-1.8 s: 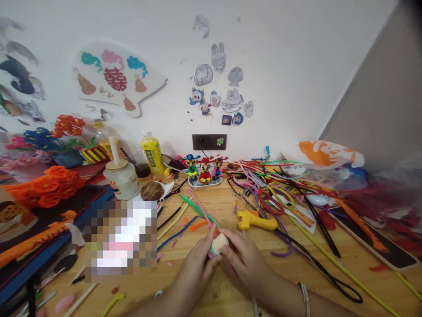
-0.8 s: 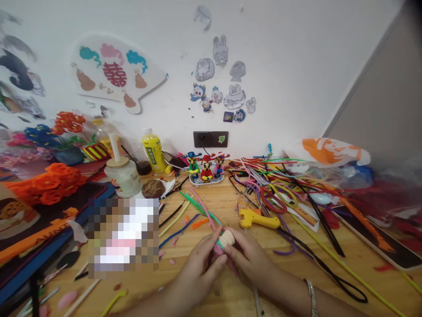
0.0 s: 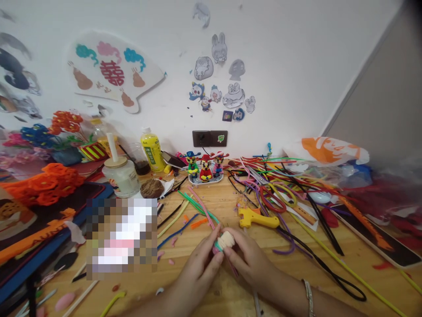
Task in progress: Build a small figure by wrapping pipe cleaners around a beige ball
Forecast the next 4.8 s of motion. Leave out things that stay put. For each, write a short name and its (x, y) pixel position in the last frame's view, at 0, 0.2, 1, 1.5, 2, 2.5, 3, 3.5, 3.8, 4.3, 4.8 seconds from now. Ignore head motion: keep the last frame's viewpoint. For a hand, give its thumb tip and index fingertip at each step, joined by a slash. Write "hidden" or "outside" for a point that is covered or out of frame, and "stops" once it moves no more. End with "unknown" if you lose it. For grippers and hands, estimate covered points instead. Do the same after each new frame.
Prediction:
left hand: (222, 252)/(222, 228) (222, 249)/(221, 235) (218, 254)/(226, 245) (215, 254)/(218, 241) (219, 243)/(216, 227) (221, 244)/(226, 232) (226, 252)/(227, 237) (225, 245)/(227, 240) (225, 246)/(230, 242) (220, 252)/(231, 246) (224, 247)/(235, 241)
right hand: (224, 248)/(217, 239) (225, 249)/(219, 235) (227, 253)/(217, 240) (230, 259)/(217, 234) (224, 254)/(221, 241) (229, 250)/(222, 229) (226, 258)/(217, 237) (229, 251)/(219, 242) (229, 251)/(221, 245) stops

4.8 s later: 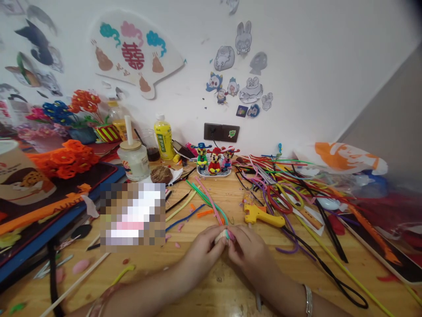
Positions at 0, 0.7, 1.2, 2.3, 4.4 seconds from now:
small beige, teal and pink pipe cleaner figure: (225, 236) (224, 235) (226, 238) (228, 244) (230, 245)
left hand: (230, 237)/(240, 233) (226, 229)/(226, 235) (227, 232)/(227, 242) (229, 238)/(228, 248) unknown
right hand: (233, 240)/(224, 236) (230, 238)/(221, 223) (231, 235)/(220, 228) (232, 247)/(227, 246) (225, 259)/(227, 249)

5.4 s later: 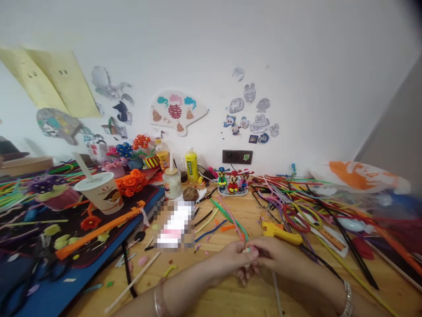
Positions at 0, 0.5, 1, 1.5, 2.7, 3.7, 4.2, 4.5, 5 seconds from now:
small beige, teal and pink pipe cleaner figure: (249, 254) (227, 240) (236, 244) (239, 248) (251, 250) (253, 249) (247, 249) (246, 242) (239, 237)
long pink pipe cleaner: (239, 236) (239, 236) (239, 236) (239, 236) (239, 236) (239, 236) (239, 236) (239, 236) (261, 233)
left hand: (258, 249)/(259, 263) (232, 221)/(235, 235) (244, 234)/(241, 244) (253, 247)/(249, 251) (255, 253)/(255, 235) (255, 254)/(250, 235) (253, 250)/(251, 251) (248, 241)/(248, 241) (240, 231)/(243, 233)
right hand: (249, 262)/(247, 264) (263, 233)/(257, 228) (257, 244)/(248, 236) (255, 248)/(252, 253) (251, 263)/(245, 240) (257, 258)/(249, 242) (252, 247)/(248, 246) (256, 244)/(249, 242) (248, 260)/(246, 261)

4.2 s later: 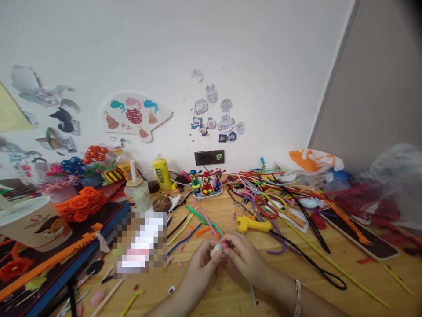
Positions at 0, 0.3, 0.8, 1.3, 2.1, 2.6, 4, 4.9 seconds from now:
small beige, teal and pink pipe cleaner figure: (219, 251) (218, 244) (210, 241) (213, 246) (209, 249) (212, 244) stops
long pink pipe cleaner: (213, 232) (213, 232) (233, 231) (245, 228) (259, 227) (293, 215) (287, 223) (312, 213)
left hand: (223, 251)/(224, 252) (218, 243)/(221, 242) (210, 234)/(214, 235) (212, 238)/(216, 247) (210, 235)/(212, 242) (210, 236)/(213, 238) (211, 236)/(217, 237) (221, 246)/(218, 238)
right hand: (223, 248)/(220, 248) (228, 243)/(222, 243) (221, 262)/(221, 264) (226, 248)/(225, 256) (241, 238)/(234, 241) (253, 230)/(243, 228) (242, 227)/(234, 227) (258, 214)/(248, 211)

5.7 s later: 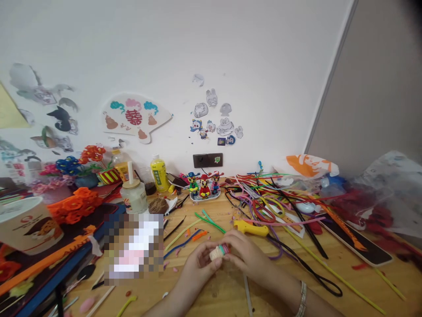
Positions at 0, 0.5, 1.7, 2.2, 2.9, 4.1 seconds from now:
small beige, teal and pink pipe cleaner figure: (218, 253) (220, 257) (217, 258) (218, 259) (217, 256) (198, 254)
left hand: (223, 260)/(222, 249) (222, 255)/(225, 257) (218, 251)/(218, 256) (219, 252)/(218, 259) (218, 251)/(221, 243) (207, 236)/(205, 252)
right hand: (223, 257)/(217, 250) (224, 257)/(218, 256) (219, 256)/(213, 250) (221, 254)/(212, 252) (225, 247)/(218, 240) (222, 258)/(212, 257)

